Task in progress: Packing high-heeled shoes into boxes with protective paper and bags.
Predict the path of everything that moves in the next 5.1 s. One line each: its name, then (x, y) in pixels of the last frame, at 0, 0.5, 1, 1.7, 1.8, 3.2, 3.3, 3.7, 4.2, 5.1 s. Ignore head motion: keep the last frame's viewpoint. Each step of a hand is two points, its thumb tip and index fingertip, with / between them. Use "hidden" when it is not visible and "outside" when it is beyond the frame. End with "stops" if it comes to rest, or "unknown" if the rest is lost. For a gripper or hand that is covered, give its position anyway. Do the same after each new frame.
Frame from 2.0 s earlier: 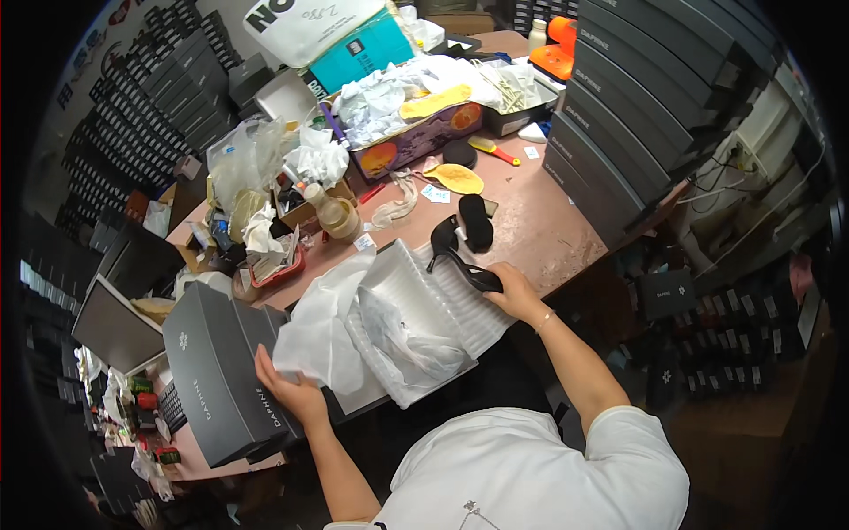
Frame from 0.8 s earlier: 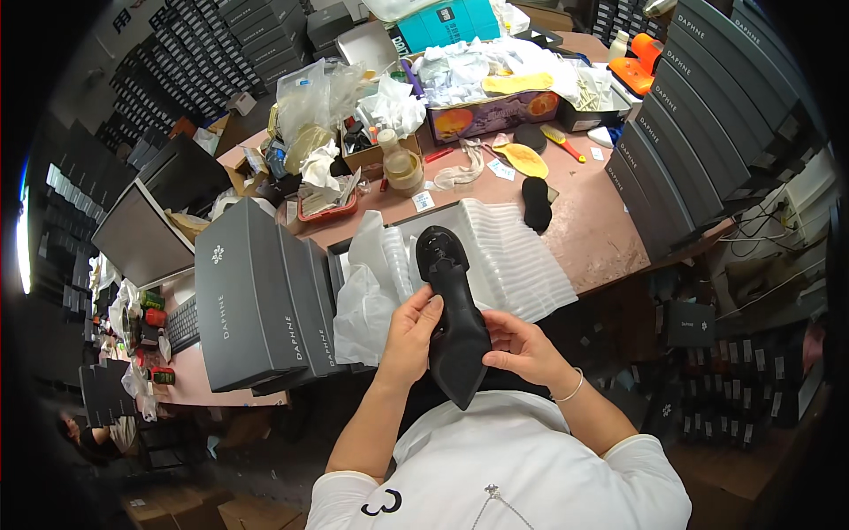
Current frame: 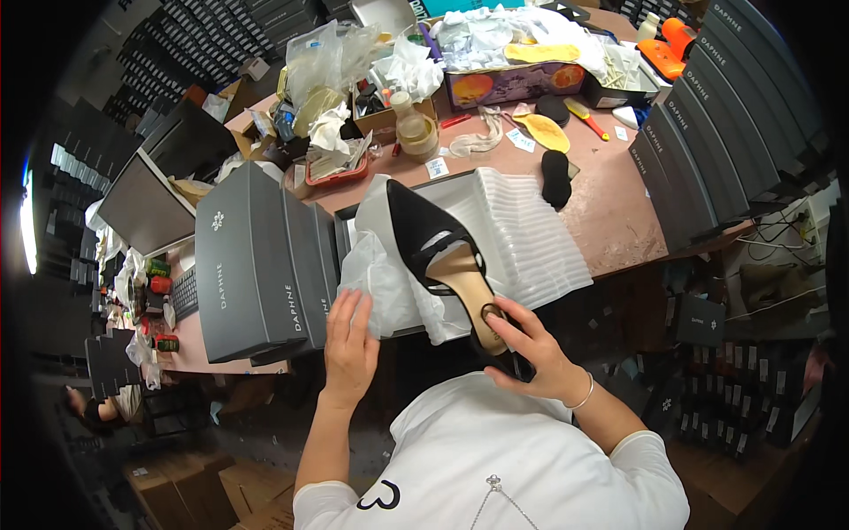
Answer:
black high-heeled shoe: (454, 272) (470, 282) (525, 280) (463, 327) (464, 324) (532, 292) (537, 290) hidden hidden hidden
white translucent shoe bag: (374, 269) (374, 269) (369, 272) (343, 263) (330, 267) (531, 295) (538, 293) (600, 204) stops
shoe wrapped in white bag: (461, 276) (461, 276) (461, 276) (461, 276) (461, 276) (461, 276) (461, 276) (461, 276) (433, 255) hidden
left hand: (371, 337)/(373, 301) (360, 320)/(367, 294) (372, 305)/(380, 278) (367, 282)/(366, 262) (375, 285)/(374, 262) (468, 276)/(473, 213) (501, 266)/(497, 205) (470, 360)/(477, 372) (420, 318)/(426, 327) (427, 284)/(426, 269)
right hand: (492, 371)/(489, 315) (499, 366)/(502, 317) (599, 348)/(557, 303) (542, 307)/(488, 319) (529, 301)/(474, 312) (552, 274)/(518, 255) (561, 270)/(529, 250) (602, 222)/(610, 187) (453, 298)/(455, 288) (439, 297)/(438, 284)

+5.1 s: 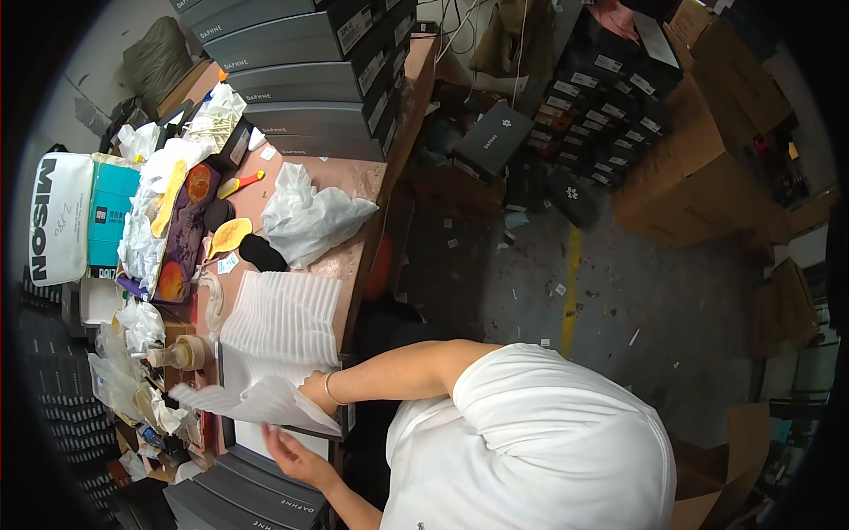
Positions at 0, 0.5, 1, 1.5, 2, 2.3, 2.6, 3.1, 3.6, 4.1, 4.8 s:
white translucent shoe bag: (308, 219) (308, 219) (308, 219) (308, 219) (308, 219) (308, 219) (311, 205) (258, 381) (287, 377) (281, 394) hidden
ribbed white foam sheet: (272, 347) (274, 342) (283, 343) (285, 333) (276, 329) (286, 322) (292, 316) (261, 320) (261, 320) (225, 385) hidden
grey shoebox base: (279, 384) (279, 384) (279, 384) (279, 384) (279, 384) (279, 384) (279, 384) (279, 384) (279, 384) (279, 384) (294, 408)
grey Daphne shoebox lid: (272, 443) (272, 443) (272, 443) (272, 443) (272, 443) (272, 443) (272, 443) (272, 443) (272, 443) (281, 439) (291, 365)
left hand: (289, 431)/(280, 424) (273, 379)/(262, 371) (304, 379)/(286, 359) (314, 379)/(287, 357) (315, 373)/(289, 359) (334, 367)/(292, 359) (338, 362)/(289, 350) (218, 426)/(208, 400) (296, 346)/(282, 359) (321, 418)/(316, 422) (307, 414)/(276, 419)
right hand: (325, 410)/(316, 402) (304, 398)/(295, 397) (301, 372)/(284, 362) (305, 367)/(271, 349) (299, 376)/(277, 356) (324, 249)/(297, 211) (348, 227)/(329, 202) (303, 371)/(284, 376) (339, 365)/(338, 372) (284, 376)/(255, 352) (291, 342)/(292, 325)

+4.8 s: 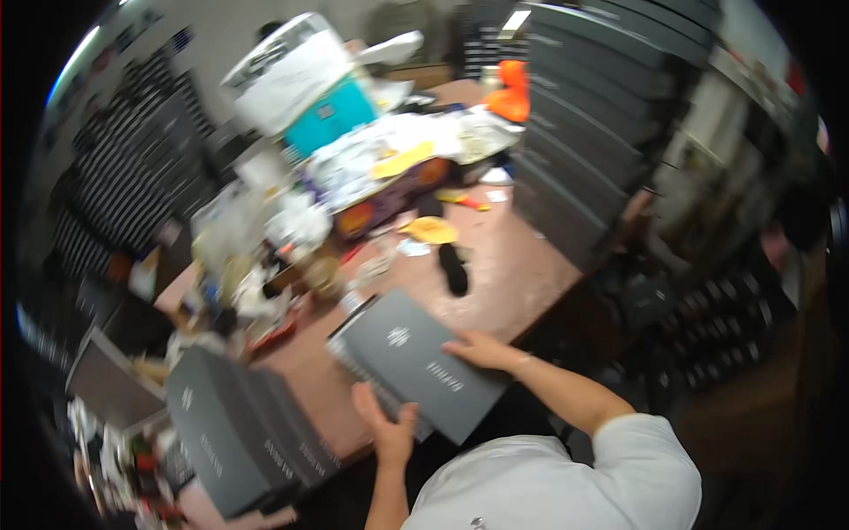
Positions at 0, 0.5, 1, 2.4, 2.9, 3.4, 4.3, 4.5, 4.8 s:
grey shoebox base: (387, 391) (440, 318) (571, 110) hidden hidden hidden hidden hidden hidden
grey Daphne shoebox lid: (422, 360) (386, 372) outside hidden hidden hidden hidden hidden hidden
grey Daphne shoebox lid: (206, 431) (206, 431) (206, 431) (389, 351) (318, 419) stops
grey shoebox base: hidden hidden hidden (431, 400) (390, 357) (402, 346) stops
ribbed white foam sheet: hidden hidden hidden hidden (388, 354) (337, 368) (336, 386) stops
small white sachets and tags: hidden hidden hidden hidden hidden (391, 381) (366, 381) (365, 402) (366, 413)
left hand: (402, 403)/(367, 386) (367, 398)/(372, 386) outside/(484, 6) (371, 395)/(382, 386) (324, 436)/(308, 423) (472, 389)/(465, 369) (370, 381)/(365, 366) (355, 393)/(360, 382) (358, 404)/(361, 389)
right hand: (439, 345)/(441, 334) (404, 357)/(406, 335) (616, 83)/(640, 27) (440, 342)/(444, 351) (436, 389)/(415, 366) (385, 435)/(374, 430) (388, 393)/(386, 385) (414, 380)/(408, 366) (401, 371)/(400, 368)

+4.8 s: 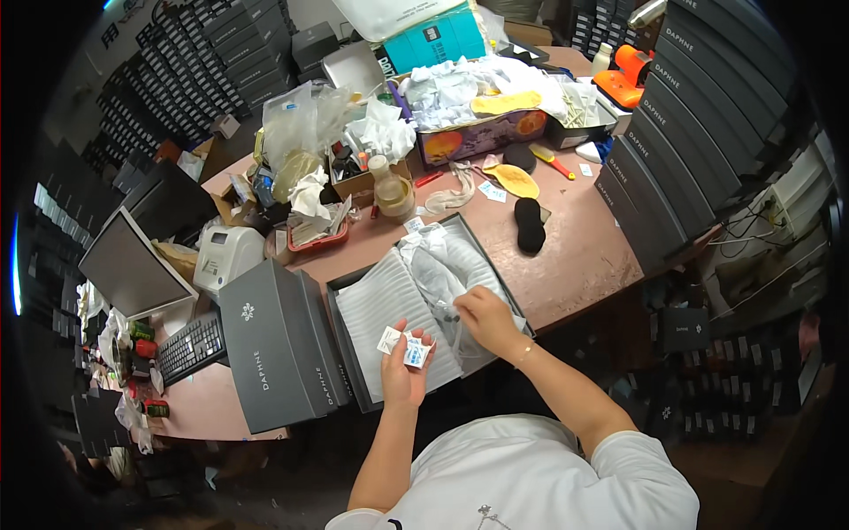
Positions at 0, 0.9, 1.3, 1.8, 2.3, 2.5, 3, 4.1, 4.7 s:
grey shoebox base: (462, 291) (462, 291) (462, 291) (468, 292) (459, 294) (497, 286) (454, 286) stops
ribbed white foam sheet: (385, 311) (385, 311) (423, 298) (522, 253) (542, 237) (537, 270) (484, 266) stops
small white sachets and tags: (405, 347) (420, 336) (424, 329) (435, 324) (446, 318) stops
white translucent shoe bag: (448, 276) (584, 216) (593, 238) stops
white translucent shoe bag: hidden hidden hidden (457, 282) (457, 282) (491, 287) (445, 291) (428, 321) (409, 298)
left hand: (400, 335)/(406, 320) (422, 327)/(418, 312) (433, 323)/(423, 307) (464, 321)/(441, 303) (418, 308)/(413, 299) (444, 300)/(447, 287) (453, 328)/(438, 301) (428, 336)/(434, 321) (349, 333)/(368, 312)
right hand: (455, 314)/(456, 309) (582, 250)/(586, 244) (472, 295)/(465, 279) (567, 277)/(559, 273) (483, 279)/(491, 240) (546, 265)/(536, 239) (487, 265)/(488, 241) (430, 315)/(433, 305) (446, 378)/(432, 330)

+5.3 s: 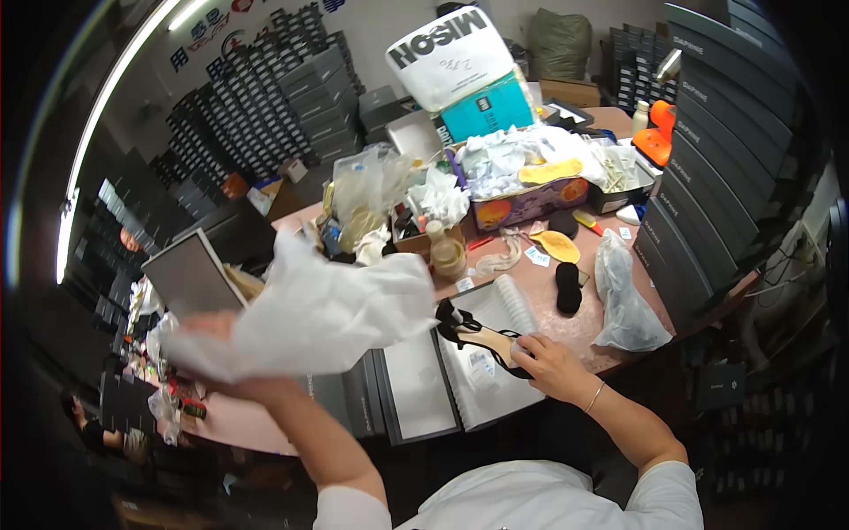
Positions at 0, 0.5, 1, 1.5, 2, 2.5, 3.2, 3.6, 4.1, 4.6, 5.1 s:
white translucent shoe bag: (318, 311) (421, 317) stops
black high-heeled shoe: (484, 339) (461, 405) (431, 395) (443, 387) (443, 389) (439, 396) (417, 387) (443, 397) (448, 425) (432, 414) (458, 421)
crumpled paper stuffing wad: hidden hidden hidden (448, 390) (460, 358) (470, 329) stops
white toe insert: hidden hidden hidden hidden hidden (480, 348) (480, 348) (480, 348) (480, 348) (477, 349) (448, 405)
white toe insert: hidden hidden hidden hidden (440, 381) (443, 391) (478, 335) (486, 346) stops
left hand: (227, 327)/(223, 313) (430, 376)/(478, 393) (404, 407)/(449, 395) (412, 396)/(463, 395) (408, 382)/(453, 379) (404, 391)/(447, 388) (395, 377)/(423, 376) (410, 398)/(425, 378) (411, 423)/(450, 407) (392, 410)/(439, 408) (433, 425)/(465, 417)
right hand: (532, 372)/(520, 355) (508, 384)/(475, 381) (441, 404)/(437, 376) (444, 404)/(447, 375) (466, 368)/(464, 358) (489, 375)/(490, 371) (478, 362)/(478, 357) (411, 382)/(429, 386) (415, 415)/(435, 406) (491, 369)/(492, 363) (466, 421)/(460, 411)

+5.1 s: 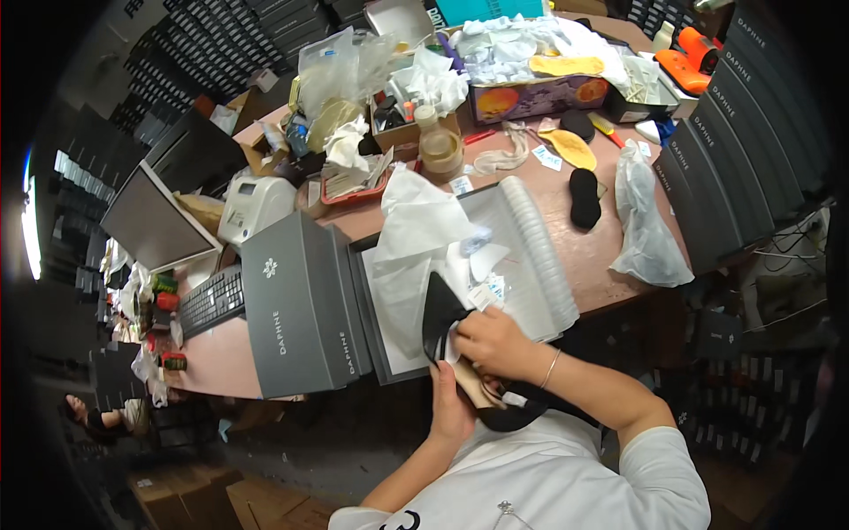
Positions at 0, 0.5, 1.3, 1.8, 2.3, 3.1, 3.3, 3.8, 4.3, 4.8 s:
white translucent shoe bag: (646, 223) (646, 223) (646, 223) (646, 223) (646, 223) (644, 215) (600, 218) (446, 291) (427, 344) (501, 269)
black high-heeled shoe: hidden hidden hidden hidden hidden hidden hidden (460, 233) (526, 338) (590, 227)
black high-heeled shoe: (464, 358) (430, 351) (465, 353) (425, 327) (469, 343) (389, 266) stops
crumpled paper stuffing wad: (475, 240) (475, 240) (475, 240) (473, 249) (467, 324) hidden hidden hidden hidden hidden
white toe insert: (454, 339) (421, 328) hidden hidden hidden hidden hidden hidden hidden hidden
white toe insert: (488, 260) (474, 254) (444, 285) (423, 306) hidden hidden hidden hidden hidden hidden
left hand: (434, 363)/(471, 350) (411, 341)/(446, 343) (461, 350)/(466, 340) (404, 325)/(442, 327) (445, 342)/(472, 340) (453, 322)/(439, 293) (555, 367)/(509, 294) (392, 324)/(427, 300) (321, 317)/(356, 298) (509, 290)/(506, 252)
right hand: (474, 357)/(466, 345) (486, 266)/(473, 253) (456, 311)/(441, 287) (484, 261)/(480, 247) (463, 330)/(470, 272) (634, 252)/(643, 247) (596, 269)/(593, 259) (441, 364)/(432, 351) (529, 353)/(519, 301) (630, 265)/(632, 230)

